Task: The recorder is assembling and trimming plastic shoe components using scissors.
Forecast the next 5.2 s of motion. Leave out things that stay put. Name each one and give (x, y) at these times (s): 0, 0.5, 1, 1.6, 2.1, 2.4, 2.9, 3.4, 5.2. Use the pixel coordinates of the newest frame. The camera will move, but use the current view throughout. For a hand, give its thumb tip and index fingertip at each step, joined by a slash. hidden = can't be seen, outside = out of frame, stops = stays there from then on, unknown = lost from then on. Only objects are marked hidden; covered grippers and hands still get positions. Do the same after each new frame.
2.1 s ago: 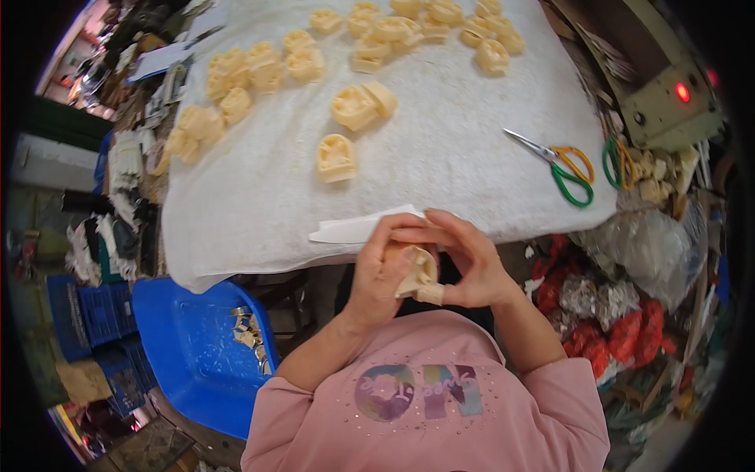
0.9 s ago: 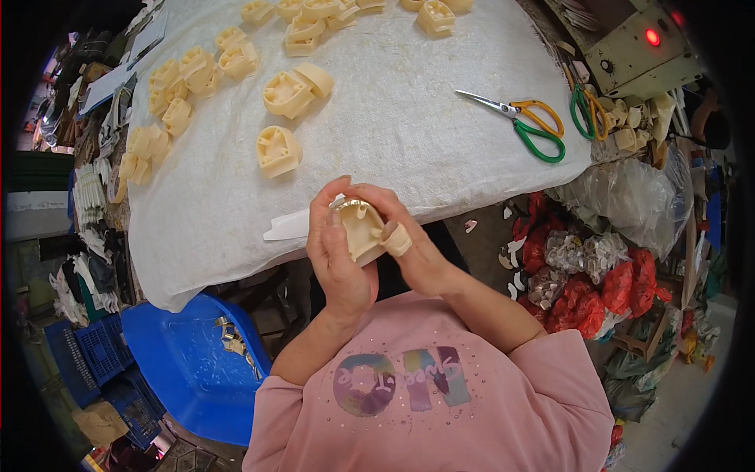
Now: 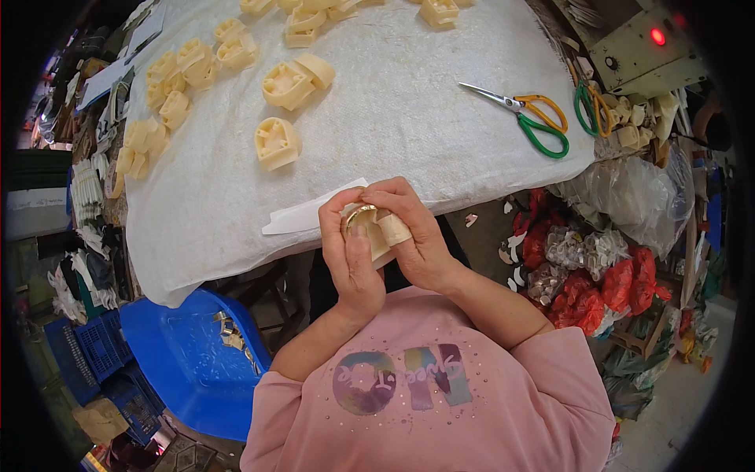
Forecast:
cream plastic heel with gold wrap: (369, 234) (396, 255) (378, 238) (368, 225) (364, 219) (365, 221) (367, 220) (393, 211) (388, 222)
left hand: (352, 227)/(347, 189) (363, 223)/(379, 184) (344, 219)/(355, 186) (310, 204)/(358, 172) (302, 204)/(346, 175) (322, 214)/(350, 189) (305, 208)/(347, 175) (412, 242)/(371, 183) (399, 232)/(384, 208)
right hand: (382, 222)/(359, 203) (373, 211)/(368, 225) (392, 230)/(359, 199) (410, 197)/(358, 184) (377, 236)/(366, 181) (361, 254)/(356, 189) (394, 214)/(376, 176) (405, 213)/(396, 176) (395, 219)/(389, 181)

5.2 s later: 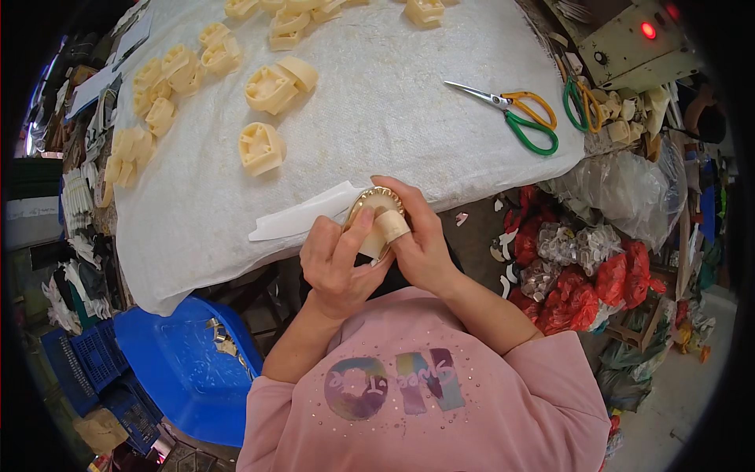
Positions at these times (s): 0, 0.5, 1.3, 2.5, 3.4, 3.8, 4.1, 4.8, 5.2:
cream plastic heel with gold wrap: (375, 221) (407, 199) (388, 231) (402, 234) (409, 216) (394, 195) (405, 192) (394, 193) (391, 196)
scissors with green and orange handles: (506, 105) (506, 105) (506, 105) (506, 105) (506, 105) (506, 105) (505, 108) (460, 251) (450, 243)
left hand: (387, 230)/(370, 207) (394, 256)/(386, 219) (371, 244)/(371, 237) (393, 246)/(381, 241) (405, 240)/(389, 214) (381, 215)/(380, 194) (390, 213)/(405, 197) (389, 215)/(387, 205) (387, 215)/(384, 206)
right hand: (382, 217)/(375, 179) (425, 190)/(406, 170) (415, 215)/(401, 194) (416, 238)/(420, 229) (424, 221)/(432, 212) (515, 151)/(519, 132) (541, 131)/(525, 97) (447, 278)/(442, 255) (431, 263)/(429, 247)

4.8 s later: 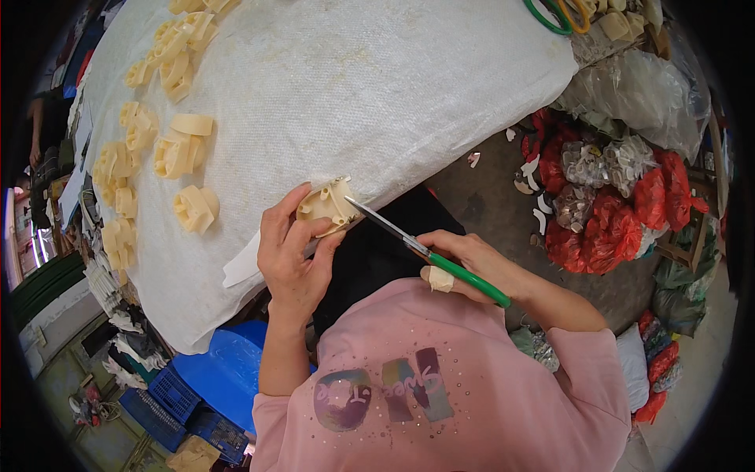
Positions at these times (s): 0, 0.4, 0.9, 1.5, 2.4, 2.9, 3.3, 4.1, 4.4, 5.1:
cream plastic heel with gold wrap: (332, 205) (331, 209) (331, 207) (335, 199) (324, 206) (330, 200) (333, 199) (330, 196) (295, 214) (222, 301)
scissors with green and orange handles: (425, 251) (411, 244) (425, 249) (448, 122) (399, 134) (498, 147) (459, 168) (512, 103) (415, 48) (396, 51)
left hand: (336, 230)/(325, 224) (336, 229)/(323, 225) (335, 230)/(324, 224) (344, 225)/(331, 218) (341, 227)/(327, 222) (336, 225)/(326, 219) (341, 225)/(329, 220) (334, 226)/(319, 215) (312, 245)/(294, 238) (241, 315)/(226, 318)
right hand: (421, 281)/(418, 249) (398, 269)/(399, 245) (420, 286)/(420, 244) (422, 146)/(411, 62) (397, 140)/(381, 69) (489, 158)/(443, 65) (441, 180)/(417, 116) (488, 103)/(474, 41) (426, 59)/(416, 15) (383, 85)/(351, 46)

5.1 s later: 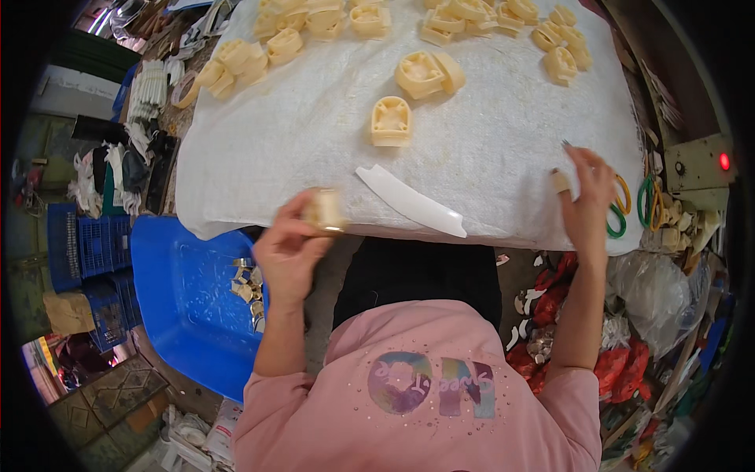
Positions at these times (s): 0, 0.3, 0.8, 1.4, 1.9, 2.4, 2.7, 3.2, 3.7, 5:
cream plastic heel with gold wrap: (324, 211) (226, 278) hidden hidden hidden hidden hidden hidden hidden hidden
white-backed wrapping strip: (410, 202) (410, 202) (403, 180) (341, 140) (351, 157) (407, 203) (408, 209) (412, 215) (426, 208) (441, 236)
cream plastic heel block: (390, 119) (390, 119) (390, 119) (391, 140) (492, 136) (468, 237) (464, 244) (465, 238) (461, 228) (460, 238)
left hand: (331, 238)/(315, 229) (235, 278)/(219, 272) (341, 228)/(349, 220) (322, 147)/(345, 124) (350, 155)/(368, 135) (414, 203)/(437, 184) (416, 211)/(450, 190) (415, 217)/(443, 190) (398, 212)/(417, 193) (436, 246)/(459, 219)
right hand: (559, 180)/(568, 148) (428, 233)/(423, 203) (434, 213)/(428, 195) (416, 150)/(384, 119) (489, 151)/(495, 118) (474, 240)/(493, 223) (477, 245)/(484, 230) (471, 236)/(484, 224) (466, 246)/(472, 227) (468, 254)/(462, 241)

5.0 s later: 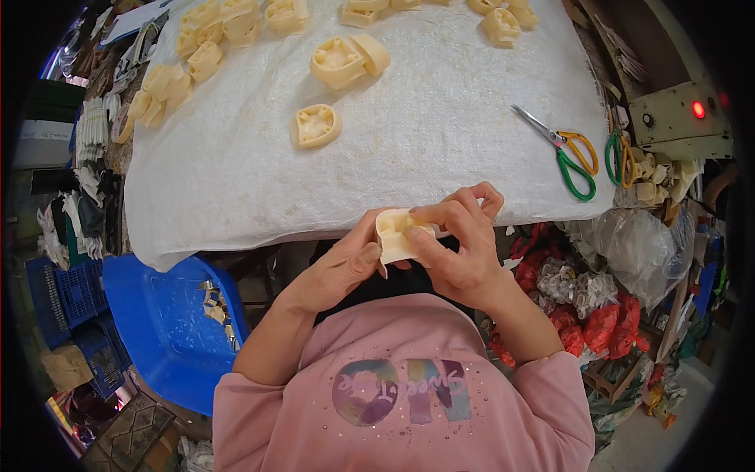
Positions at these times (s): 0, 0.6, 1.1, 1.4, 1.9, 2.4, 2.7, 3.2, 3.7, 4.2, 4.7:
white-backed wrapping strip: (379, 236) (390, 230) (395, 231) (404, 236) (393, 236) (431, 212) (378, 230) (431, 232) (426, 227) (421, 225) (428, 236)
cream plastic heel block: (401, 234) (408, 225) (411, 240) (418, 246) (406, 236) (402, 236) (357, 230) (410, 247) (411, 245) (412, 236) (423, 257)
left hand: (376, 247)/(404, 209) (365, 233)/(378, 199) (396, 246)/(389, 231) (403, 241)/(399, 238) (402, 245)/(403, 244) (399, 252)/(395, 255) (353, 244)/(355, 244) (398, 265)/(404, 273) (404, 265)/(405, 270) (394, 255)/(397, 256) (406, 277)/(416, 276)
right hand: (417, 247)/(405, 237) (422, 239)/(413, 226) (425, 254)/(412, 232) (441, 258)/(419, 234) (425, 252)/(414, 235) (456, 229)/(446, 215) (551, 221)/(526, 216) (444, 225)/(432, 213) (461, 237)/(442, 226) (455, 243)/(428, 222) (425, 274)/(411, 216)

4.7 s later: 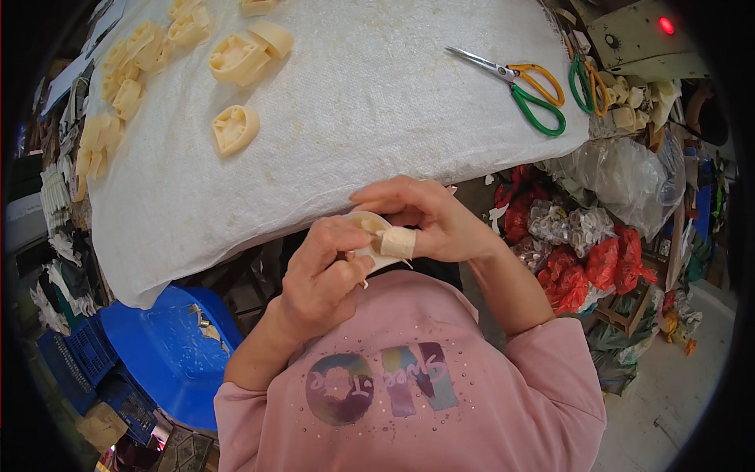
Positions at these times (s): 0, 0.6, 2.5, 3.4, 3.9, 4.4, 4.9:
white-backed wrapping strip: (372, 215) (370, 203) (388, 174) (364, 211) (368, 285) (341, 200) (332, 205)
cream plastic heel block: (372, 240) (369, 225) (389, 212) (358, 244) (377, 258) (351, 232) (352, 231)
left hand: (361, 264)/(364, 263) (364, 233)/(347, 227) (373, 278)/(370, 232) (345, 220)/(353, 172) (344, 232)/(352, 161) (311, 211)/(326, 165) (319, 198)/(335, 189)
right hand: (377, 257)/(350, 197) (384, 216)/(374, 206) (399, 246)/(396, 148) (367, 264)/(360, 184) (363, 227)/(350, 225) (371, 223)/(340, 178) (363, 231)/(338, 186)

